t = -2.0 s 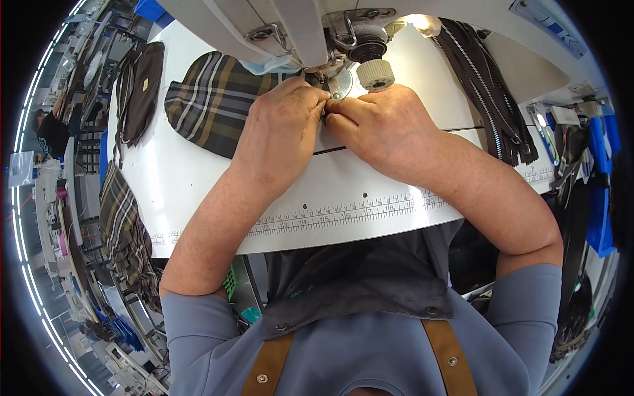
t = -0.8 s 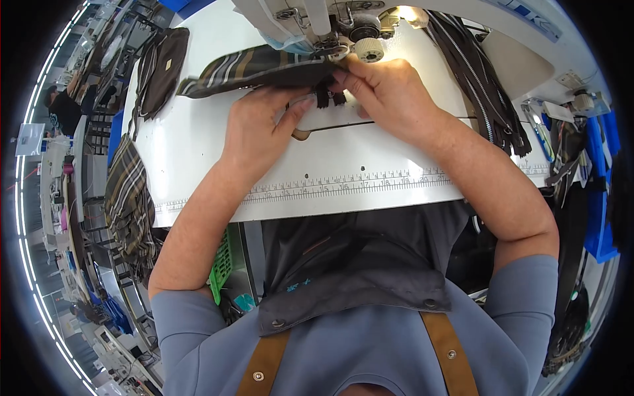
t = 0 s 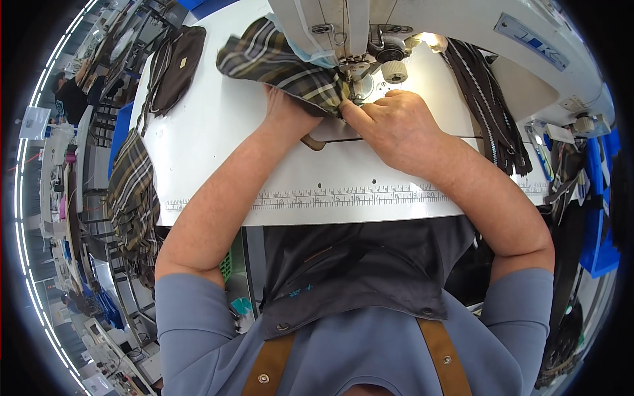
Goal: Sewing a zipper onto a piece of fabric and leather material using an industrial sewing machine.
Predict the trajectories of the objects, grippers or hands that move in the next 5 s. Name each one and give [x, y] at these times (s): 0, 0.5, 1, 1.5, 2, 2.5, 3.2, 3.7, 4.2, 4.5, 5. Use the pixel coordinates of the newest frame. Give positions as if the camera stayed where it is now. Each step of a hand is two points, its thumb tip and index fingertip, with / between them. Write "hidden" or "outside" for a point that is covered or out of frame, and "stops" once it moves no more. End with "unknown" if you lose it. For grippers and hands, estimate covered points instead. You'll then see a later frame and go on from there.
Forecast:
brown leather panel with plaid lining and zipper: [285, 73] [275, 98] [276, 79] [282, 90] [281, 90] [285, 83] [269, 82] [284, 90] [263, 83] stops
left hand: [334, 96]/[328, 72] [259, 124]/[253, 100] [314, 127]/[337, 101] [321, 140]/[336, 126] [324, 138]/[339, 127] [312, 133]/[329, 120] [339, 103]/[345, 93] [305, 94]/[305, 99] [330, 98]/[337, 83] [325, 100]/[328, 93] [330, 98]/[330, 101]
right hand: [363, 126]/[362, 118] [359, 135]/[360, 126] [362, 136]/[366, 128] [371, 116]/[371, 107] [365, 110]/[353, 97] [389, 93]/[389, 86] [374, 119]/[375, 111] [362, 133]/[364, 119] [356, 145]/[367, 127] [357, 144]/[370, 129] [357, 143]/[371, 130]

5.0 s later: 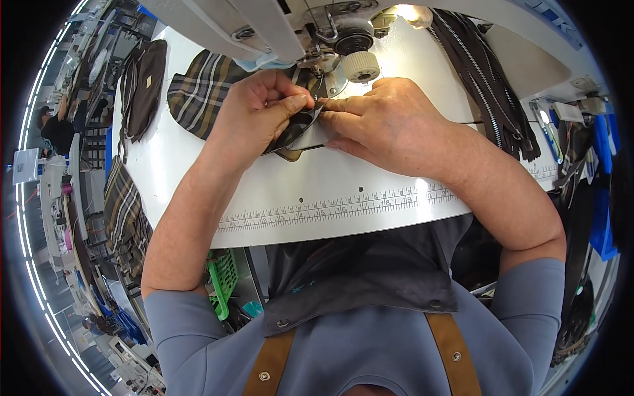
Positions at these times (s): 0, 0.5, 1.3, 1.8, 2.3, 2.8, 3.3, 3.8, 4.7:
brown leather panel with plaid lining and zipper: [226, 91] [242, 88] [237, 100] [236, 101] [230, 105] [218, 106] [226, 105] [235, 109] [242, 106]
left hand: [302, 96]/[302, 99] [282, 129]/[292, 107] [303, 115]/[316, 98] [304, 117]/[316, 98] [307, 97]/[312, 84] [308, 88]/[309, 83] [311, 98]/[314, 90] [301, 127]/[320, 103] [295, 128]/[325, 104]
right hand: [338, 143]/[353, 126] [342, 146]/[344, 125] [343, 149]/[353, 136] [347, 144]/[351, 135] [334, 145]/[349, 121] [335, 155]/[347, 126] [334, 155]/[349, 129] [356, 115]/[367, 112] [346, 153]/[354, 125]

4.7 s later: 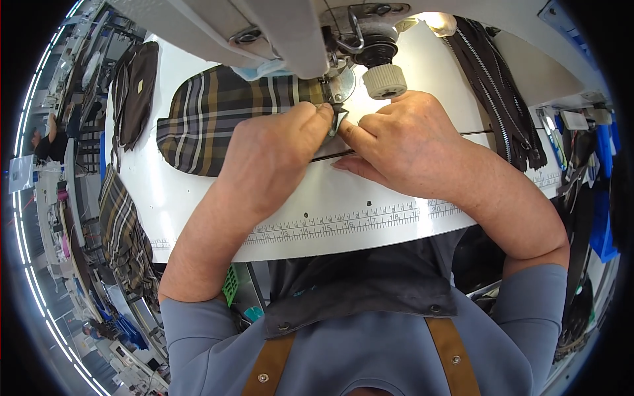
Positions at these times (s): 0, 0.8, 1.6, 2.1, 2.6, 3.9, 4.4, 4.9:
brown leather panel with plaid lining and zipper: [240, 114] [241, 114] [241, 113] [238, 106] [239, 103] [239, 102] [216, 110] [210, 279]
left hand: [297, 136]/[329, 110] [308, 141]/[327, 115] [304, 142]/[326, 115] [304, 129]/[326, 102] [303, 125]/[327, 96] [304, 128]/[326, 99] [284, 131]/[300, 103] [173, 264]/[183, 232]
right hand: [351, 162]/[360, 133] [354, 119]/[347, 104] [356, 119]/[344, 102] [355, 110]/[351, 92] [366, 83]/[374, 75] [386, 24]/[368, 54] [357, 84]/[371, 88] [274, 271]/[252, 229]

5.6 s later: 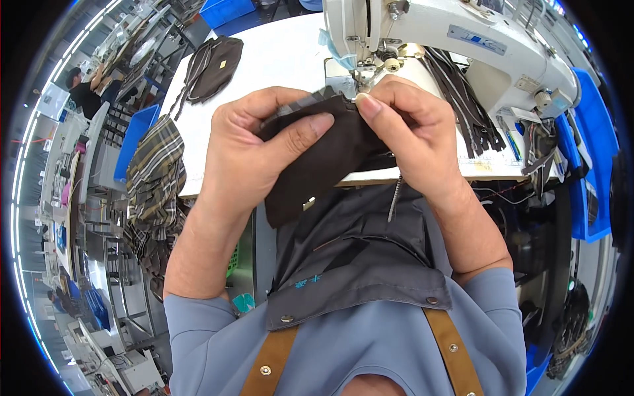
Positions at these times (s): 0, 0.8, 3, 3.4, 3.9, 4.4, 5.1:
brown leather panel with plaid lining and zipper: [322, 158] [324, 149] [356, 161] [354, 162] [358, 168] [362, 179] [366, 177]
left hand: [325, 123]/[323, 105] [318, 109]/[321, 103] [344, 131]/[339, 124] [339, 132]/[336, 133] [348, 142]/[350, 143] [343, 163]/[349, 158] [347, 174]/[344, 166]
right hand: [358, 110]/[356, 113] [349, 107]/[340, 109] [365, 132]/[358, 125] [362, 138]/[358, 125] [365, 141]/[364, 130] [363, 144]/[359, 137] [358, 146]/[356, 145]

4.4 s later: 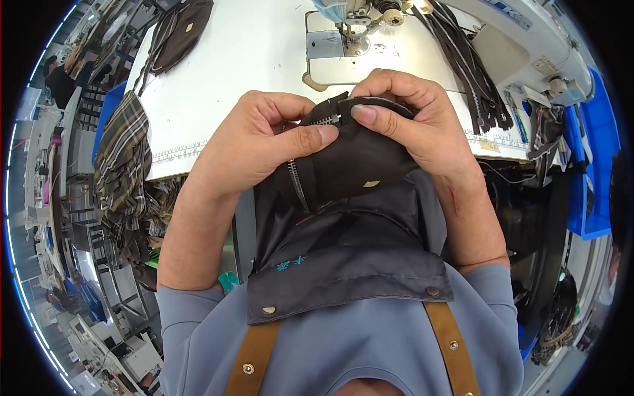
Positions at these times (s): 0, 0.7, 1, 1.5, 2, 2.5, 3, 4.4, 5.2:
brown leather panel with plaid lining and zipper: [352, 158] [357, 155] [342, 162] [349, 151] [333, 143] [345, 153] [344, 147] [361, 156] [349, 154]
left hand: [327, 138]/[335, 129] [332, 150]/[328, 140] [336, 116]/[337, 119] [331, 131]/[334, 127] [326, 114]/[331, 113] [322, 133]/[330, 130] [320, 120]/[323, 136] [335, 148]/[332, 148] [332, 133]/[328, 139]
right hand: [354, 115]/[349, 105] [347, 117]/[345, 114] [356, 113]/[355, 110] [346, 115]/[353, 110] [349, 126]/[353, 112] [346, 115]/[352, 111] [348, 113]/[358, 112] [340, 122]/[347, 128] [346, 123]/[361, 121]

